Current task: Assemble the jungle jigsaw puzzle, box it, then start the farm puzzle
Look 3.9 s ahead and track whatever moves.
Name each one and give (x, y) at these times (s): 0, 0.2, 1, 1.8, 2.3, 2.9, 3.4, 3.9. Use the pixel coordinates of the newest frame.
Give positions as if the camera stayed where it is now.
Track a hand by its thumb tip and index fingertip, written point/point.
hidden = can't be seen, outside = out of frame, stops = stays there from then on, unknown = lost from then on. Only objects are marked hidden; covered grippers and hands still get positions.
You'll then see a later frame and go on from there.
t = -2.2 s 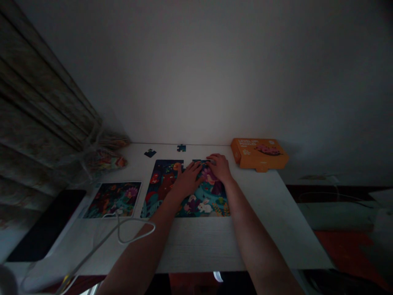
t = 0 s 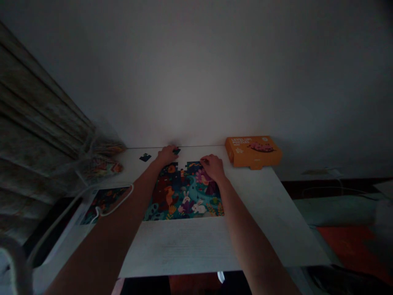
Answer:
dark blue puzzle edge piece: (176, 151) (178, 153) (188, 163) (185, 164) (178, 167) (179, 167) hidden hidden
dark blue puzzle corner piece: (145, 157) (145, 157) (145, 157) (145, 157) (145, 157) (145, 157) (147, 158) (154, 158)
left hand: (177, 156)/(177, 150) (177, 157)/(177, 151) (185, 164)/(181, 165) (173, 161)/(167, 171) (170, 161)/(165, 169) (159, 157)/(159, 165) (148, 162)/(145, 156) (153, 161)/(154, 155)
right hand: (201, 161)/(201, 161) (201, 161)/(200, 161) (192, 163)/(192, 156) (186, 163)/(185, 160) (184, 164)/(182, 162) (176, 179)/(178, 170) stops

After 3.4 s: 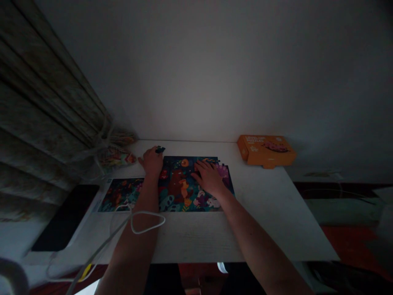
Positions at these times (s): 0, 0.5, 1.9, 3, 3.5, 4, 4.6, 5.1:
dark blue puzzle corner piece: (160, 150) (166, 150) (224, 158) (224, 161) hidden hidden hidden hidden
left hand: (161, 154)/(158, 147) (165, 154)/(167, 148) (215, 181)/(211, 167) (215, 181)/(211, 167) (209, 173)/(206, 162) (199, 182)/(200, 173) (181, 207)/(180, 191) (186, 217)/(184, 199)
right hand: (192, 172)/(192, 165) (192, 171)/(192, 167) (224, 159)/(225, 154) (221, 161)/(219, 157) (210, 161)/(211, 153) (210, 161)/(212, 153) (210, 170)/(213, 163) (220, 199)/(224, 184)

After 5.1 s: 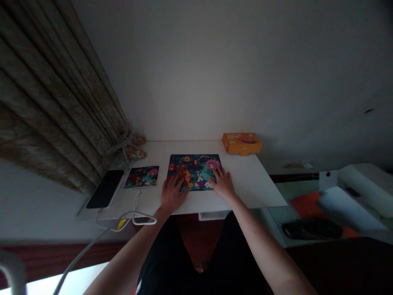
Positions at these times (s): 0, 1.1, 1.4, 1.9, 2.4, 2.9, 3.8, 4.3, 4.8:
jungle jigsaw puzzle: (195, 172) (239, 176) (239, 176) (204, 172) (194, 180) stops
left hand: (186, 189)/(184, 179) (194, 189)/(195, 183) (180, 191)/(182, 185) (192, 185)/(189, 175) (191, 193)/(188, 182) (186, 165)/(181, 160) (188, 154)/(181, 163) (187, 151)/(181, 158) unknown
right hand: (210, 178)/(212, 169) (265, 186)/(265, 180) (263, 185)/(263, 180) (222, 184)/(222, 177) (215, 188)/(215, 181) (200, 164)/(204, 158) (198, 152)/(206, 162) (194, 154)/(196, 152) (196, 169)/(200, 163)

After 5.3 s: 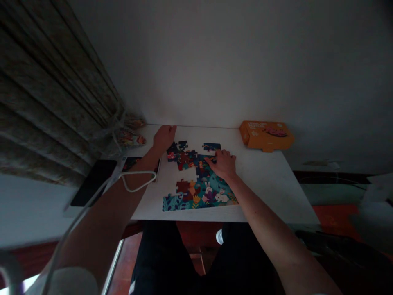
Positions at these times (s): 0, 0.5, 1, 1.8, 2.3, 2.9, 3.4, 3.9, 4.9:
left hand: (176, 128)/(174, 133) (177, 160)/(171, 145) (174, 162)/(176, 155) (171, 157)/(175, 155) (185, 161)/(185, 152) (189, 165)/(190, 157) (196, 192)/(193, 180) (195, 179)/(191, 176) (200, 195)/(200, 184)
right hand: (206, 156)/(215, 155) (200, 163)/(208, 154) (199, 159)/(209, 156) (202, 143)/(208, 150) (199, 146)/(202, 144) (197, 166)/(200, 155) (199, 155)/(199, 150) (211, 177)/(213, 167) (209, 168)/(216, 172)

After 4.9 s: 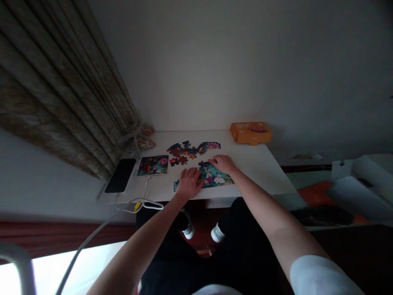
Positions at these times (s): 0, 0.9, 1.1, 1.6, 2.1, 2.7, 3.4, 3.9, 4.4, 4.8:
left hand: (202, 180)/(201, 173) (201, 180)/(200, 172) (202, 180)/(200, 172) (201, 179)/(201, 172) (202, 169)/(198, 171) (206, 164)/(200, 171) (189, 154)/(186, 152) (193, 178)/(185, 176) (192, 168)/(186, 174) (196, 174)/(195, 168)
right hand: (207, 160)/(213, 164) (215, 171)/(214, 164) (212, 175)/(215, 168) (210, 171)/(215, 167) (212, 166)/(218, 170) (208, 172)/(217, 171) (204, 147)/(208, 148) (197, 176)/(196, 169) (197, 172)/(197, 167) (195, 162)/(199, 156)

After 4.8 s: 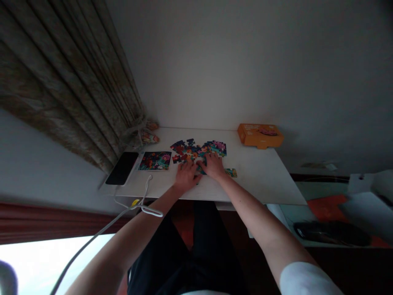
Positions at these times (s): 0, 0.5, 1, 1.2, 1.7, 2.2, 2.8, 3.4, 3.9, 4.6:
jungle jigsaw puzzle: (200, 160) (199, 157) (199, 156) (199, 157) (199, 155) (198, 154) stops
left hand: (199, 173)/(198, 167) (205, 164)/(198, 155) (201, 164)/(203, 159) (193, 162)/(193, 153) (199, 176)/(199, 165) (198, 174)/(198, 166) (196, 171)/(194, 161) (217, 173)/(221, 169) (208, 166)/(207, 157) (207, 166)/(207, 158)
right hand: (198, 160)/(204, 155) (201, 142)/(203, 149) (204, 139)/(205, 144) (209, 146)/(210, 145) (223, 177)/(226, 171) (215, 171)/(218, 168) (217, 154)/(216, 153) (259, 142)/(270, 144) (259, 143)/(264, 145) (262, 138)/(270, 147)

